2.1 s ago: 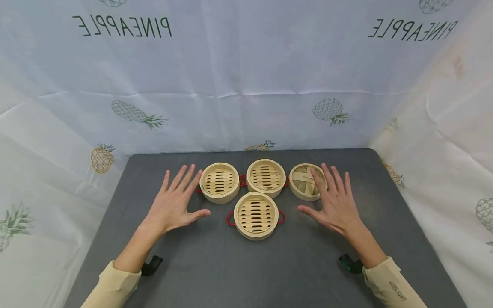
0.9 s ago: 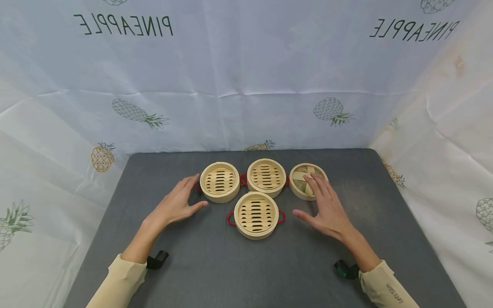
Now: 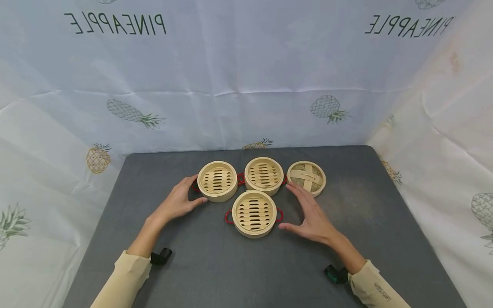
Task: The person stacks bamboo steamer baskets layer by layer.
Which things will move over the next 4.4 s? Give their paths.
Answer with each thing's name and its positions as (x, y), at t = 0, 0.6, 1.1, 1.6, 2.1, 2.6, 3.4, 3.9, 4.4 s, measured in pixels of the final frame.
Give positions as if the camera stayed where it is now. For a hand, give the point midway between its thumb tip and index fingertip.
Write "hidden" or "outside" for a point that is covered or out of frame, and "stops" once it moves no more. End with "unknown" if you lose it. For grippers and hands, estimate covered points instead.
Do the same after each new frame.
right hand: (283, 207) (275, 212) (269, 213) (263, 217) (262, 216) (260, 215) (259, 216) stops

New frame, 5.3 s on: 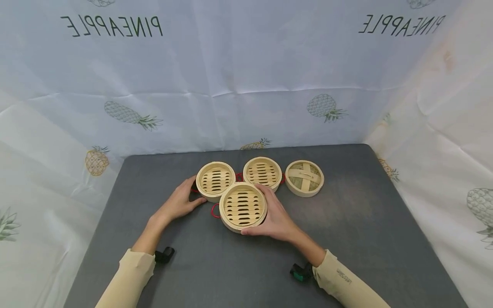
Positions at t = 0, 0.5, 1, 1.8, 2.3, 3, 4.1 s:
bamboo steamer basket with red handles: (243, 207) (236, 202) (232, 195) (233, 187) (231, 183) (229, 179) (217, 177)
right hand: (248, 207) (239, 202) (237, 195) (237, 187) (235, 183) (233, 179) (222, 176)

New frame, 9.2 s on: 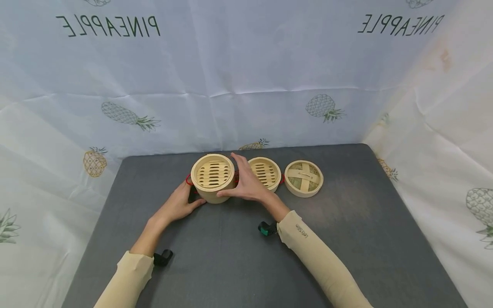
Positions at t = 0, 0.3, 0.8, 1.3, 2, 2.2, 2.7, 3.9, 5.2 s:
right hand: (223, 172) (229, 170) (241, 168) (252, 169) (260, 173) (262, 175) (262, 176) (262, 177) (265, 184)

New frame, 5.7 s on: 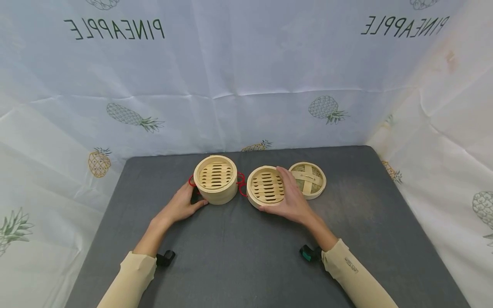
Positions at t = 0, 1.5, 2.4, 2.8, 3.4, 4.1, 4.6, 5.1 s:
bamboo steamer basket with red handles: (267, 187) (265, 183) (258, 176) (255, 172) (254, 170) (248, 169) (245, 167) (242, 169)
right hand: (268, 187) (266, 185) (259, 177) (257, 173) (256, 171) (250, 169) (248, 167) (245, 169)

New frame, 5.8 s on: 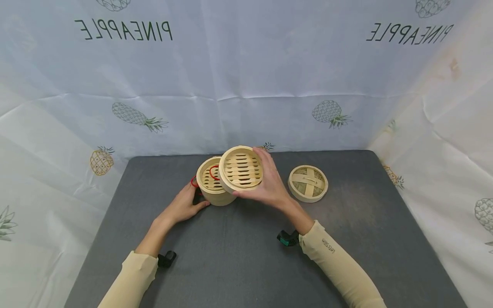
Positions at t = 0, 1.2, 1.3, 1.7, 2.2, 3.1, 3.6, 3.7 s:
bamboo steamer basket with red handles: (241, 170) (230, 169) (229, 169) (227, 167) (223, 167) (217, 168) stops
right hand: (243, 170) (232, 168) (230, 169) (228, 167) (224, 167) (217, 167) stops

